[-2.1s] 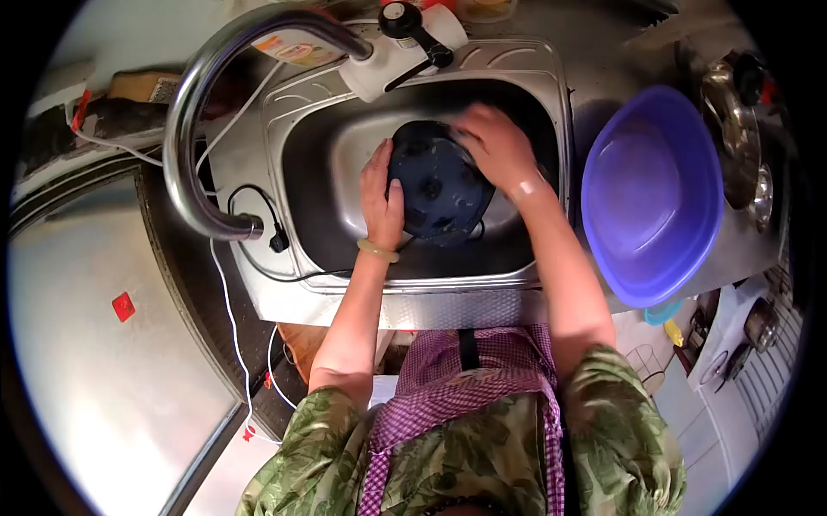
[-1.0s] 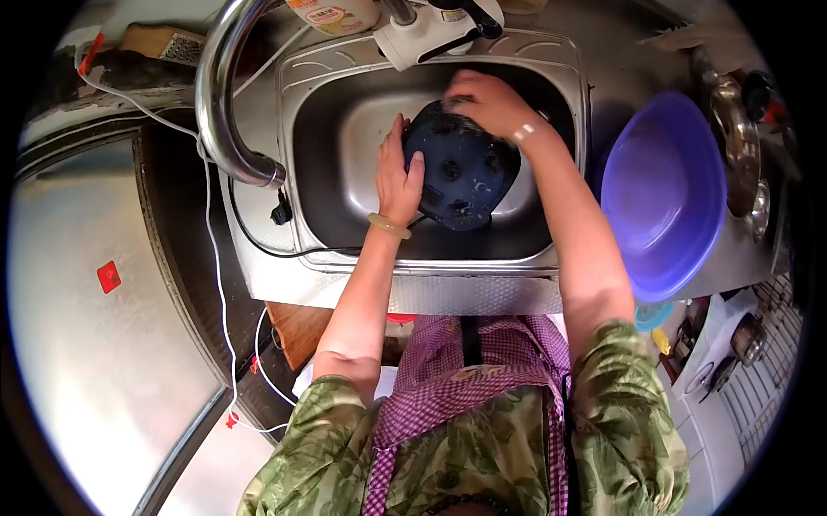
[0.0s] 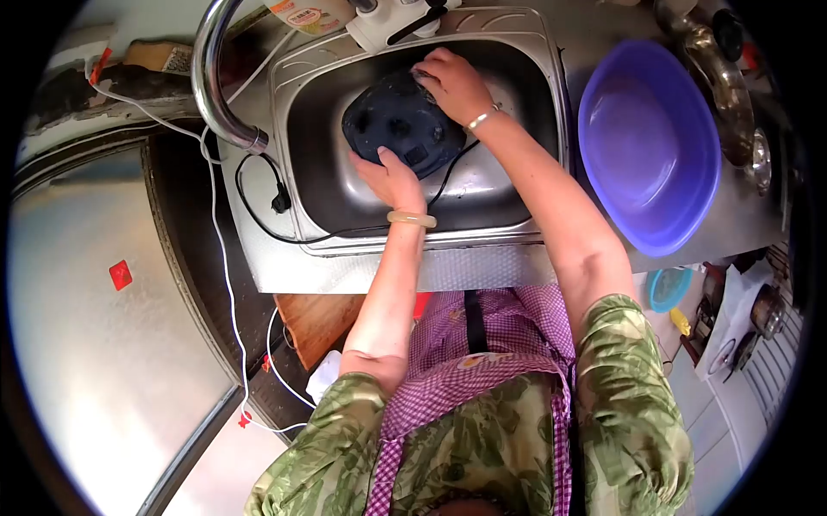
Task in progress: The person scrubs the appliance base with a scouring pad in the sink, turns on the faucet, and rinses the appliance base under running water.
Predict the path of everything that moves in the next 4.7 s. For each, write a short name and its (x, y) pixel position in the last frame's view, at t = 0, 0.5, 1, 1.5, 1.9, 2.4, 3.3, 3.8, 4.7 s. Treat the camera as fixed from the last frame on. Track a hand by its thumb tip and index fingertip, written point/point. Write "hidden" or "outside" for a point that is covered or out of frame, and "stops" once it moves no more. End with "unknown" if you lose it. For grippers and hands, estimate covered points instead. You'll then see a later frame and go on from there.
dark blue appliance base: (402, 125) (396, 131) (399, 134) (402, 127) (397, 127) (392, 129) (393, 128) (391, 130) (382, 130)
steel wool scouring pad: (423, 79) (430, 91) (416, 81) (440, 76) (442, 96) (439, 103) (460, 162) (440, 137) (393, 130)
left hand: (383, 147)/(352, 148) (387, 151)/(354, 162) (357, 124)/(337, 113) (373, 143)/(349, 157) (372, 144)/(341, 136) (370, 142)/(340, 139) (369, 144)/(338, 139) stops
right hand: (425, 80)/(419, 68) (437, 97)/(426, 82) (418, 86)/(412, 79) (440, 83)/(437, 66) (445, 99)/(436, 87) (435, 102)/(430, 90) (459, 152)/(458, 133) (445, 142)/(434, 127) (402, 133)/(393, 127)

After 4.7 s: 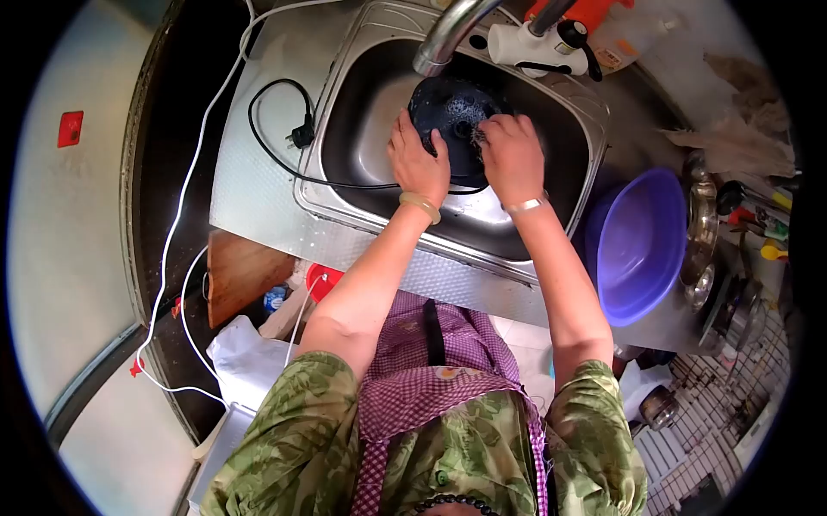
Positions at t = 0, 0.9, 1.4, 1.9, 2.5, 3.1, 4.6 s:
dark blue appliance base: (459, 126) (432, 143) (477, 145) (511, 140) (517, 134) (509, 132) (500, 142)
steel wool scouring pad: (481, 134) (437, 133) (522, 156) (522, 130) (499, 133) (511, 145) (587, 312)
black power cord with plug: (270, 154) (270, 154) (270, 154) (270, 154) (270, 154) (270, 154) (360, 221)
left hand: (436, 133)/(404, 108) (406, 137)/(388, 126) (461, 126)/(432, 82) (445, 125)/(444, 92) (445, 131)/(444, 93) (444, 128)/(438, 93) (372, 172)/(372, 185)
right hand: (487, 142)/(483, 132) (440, 143)/(435, 125) (531, 145)/(537, 138) (523, 134)/(527, 125) (501, 133)/(501, 130) (511, 142)/(516, 132) (619, 300)/(601, 285)

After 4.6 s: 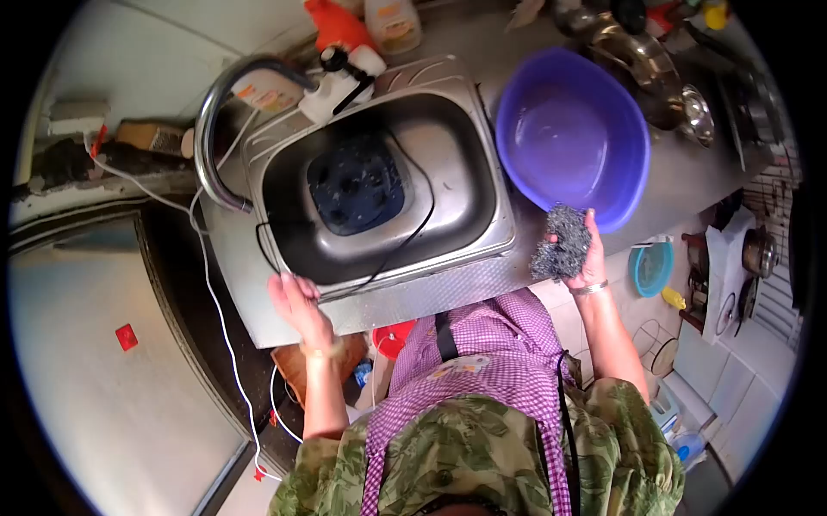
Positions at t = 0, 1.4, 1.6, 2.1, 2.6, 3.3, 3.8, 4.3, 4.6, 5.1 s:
dark blue appliance base: (355, 183) (361, 186) (364, 185) (348, 210) (352, 204) (353, 207) (359, 199) stops
steel wool scouring pad: (561, 244) (579, 268) (460, 206) (361, 186) (351, 157) (320, 168) (373, 149) (370, 173) (373, 145) (374, 169)
black power cord with plug: (323, 297) (447, 99) stops
left hand: (284, 272)/(291, 279) (340, 162)/(306, 146) (333, 157)/(316, 151) (310, 199)/(298, 204) (313, 202)/(300, 204) (313, 198)/(302, 200) (322, 200)/(311, 208) (318, 202)/(306, 193) stops
right hand: (587, 209)/(557, 210) (595, 233)/(575, 239) (459, 171)/(447, 179) (368, 193)/(360, 180) (353, 162)/(344, 153) (324, 167)/(317, 166) (379, 151)/(368, 142) (375, 173)/(366, 168) (380, 153)/(371, 145) (372, 174)/(370, 155)

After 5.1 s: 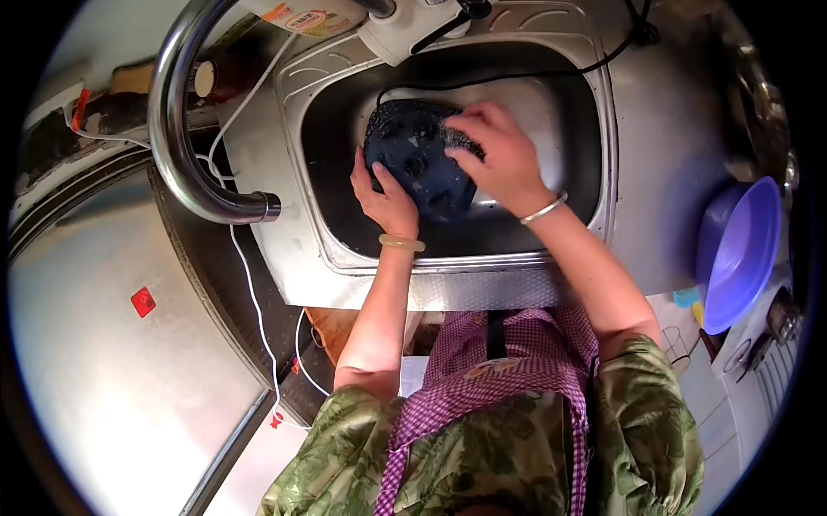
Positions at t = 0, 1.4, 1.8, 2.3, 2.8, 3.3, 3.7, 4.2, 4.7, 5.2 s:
dark blue appliance base: (420, 159) (427, 160) (426, 157) (420, 150) (420, 147) (421, 145) (421, 142) (419, 140) (414, 137) (409, 143)
steel wool scouring pad: (463, 139) (453, 99) (489, 123) (482, 116) (448, 86) (484, 134) (481, 116) (480, 151) (483, 145) (437, 94)
left hand: (377, 165)/(362, 150) (378, 158)/(366, 143) (377, 160)/(366, 146) (375, 163)/(365, 154) (374, 164)/(362, 157) (373, 164)/(359, 158) (373, 164)/(359, 158) (374, 163)/(359, 159) (372, 163)/(357, 159) (406, 173)/(372, 192)
right hand: (459, 147)/(460, 118) (455, 100)/(449, 95) (499, 117)/(499, 109) (484, 111)/(478, 97) (446, 82)/(436, 79) (484, 135)/(485, 124) (483, 110)/(479, 99) (485, 151)/(486, 140) (484, 147)/(485, 131) (446, 98)/(435, 84)

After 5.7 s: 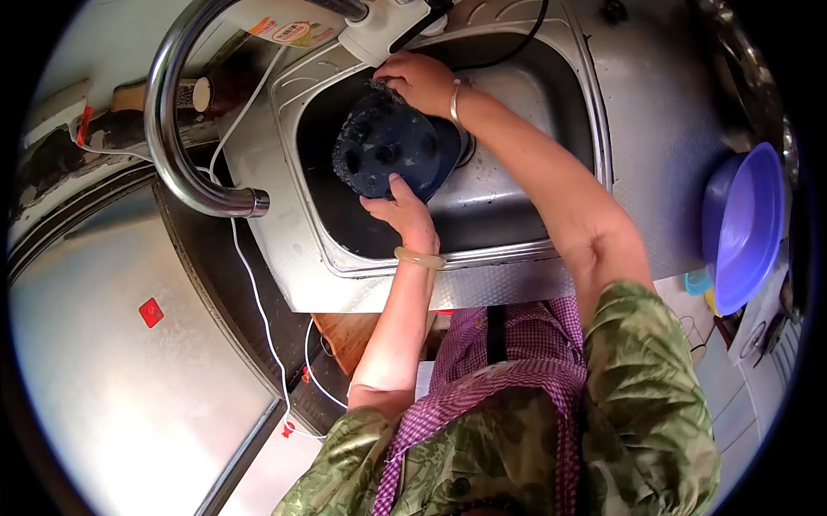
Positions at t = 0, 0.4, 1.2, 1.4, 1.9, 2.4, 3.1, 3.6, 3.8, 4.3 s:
dark blue appliance base: (394, 144) (395, 148) (394, 155) (403, 154) (401, 151) (402, 151) (414, 134) (407, 137) stops
steel wool scouring pad: (384, 85) (416, 104) (431, 118) (454, 113) (446, 112) (461, 147) (468, 175) (467, 135) (450, 86) (460, 110)
left hand: (391, 178)/(364, 195) (402, 173)/(374, 195) (382, 151)/(333, 135) (389, 148)/(345, 128) (392, 157)/(348, 127) (394, 149)/(348, 127) (399, 131)/(345, 136) stops
right hand: (396, 86)/(380, 79) (428, 107)/(408, 95) (432, 122)/(418, 103) (452, 123)/(452, 107) (443, 118)/(430, 106) (463, 148)/(464, 131) (472, 162)/(473, 152) (469, 137)/(465, 121) (449, 85)/(444, 74) (460, 105)/(455, 94)

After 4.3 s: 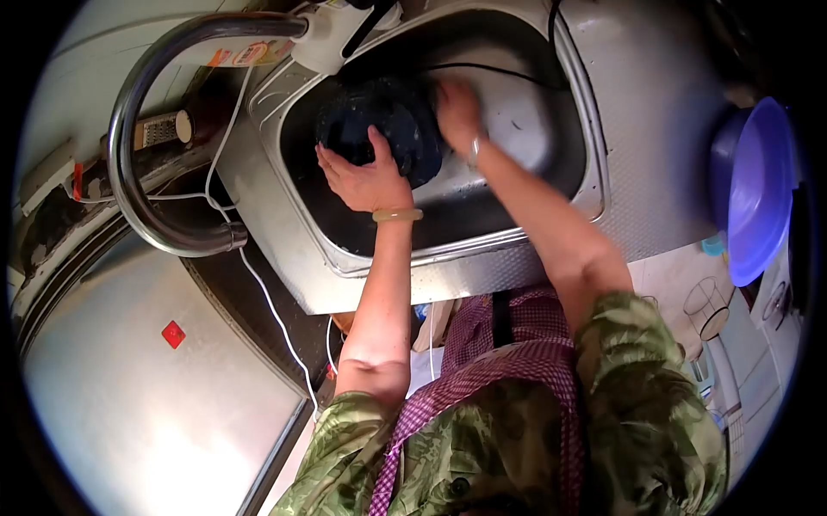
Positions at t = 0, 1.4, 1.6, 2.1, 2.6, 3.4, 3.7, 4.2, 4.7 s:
steel wool scouring pad: (435, 98) (445, 107) (445, 107) (415, 114) (428, 103) (434, 151) (435, 140) (440, 117) (437, 175)
left hand: (373, 128)/(320, 146) (348, 147)/(322, 145) (350, 148)/(324, 141) (351, 146)/(325, 139) (379, 131)/(317, 126) (383, 133)/(332, 120) (370, 131)/(325, 124) stops
right hand: (436, 92)/(430, 81) (402, 140)/(388, 137) (420, 154)/(407, 150) (425, 119)/(405, 113) (427, 115)/(423, 85) (436, 169)/(435, 143) (433, 156)/(438, 129) (439, 107)/(438, 100) (448, 134)/(439, 133)

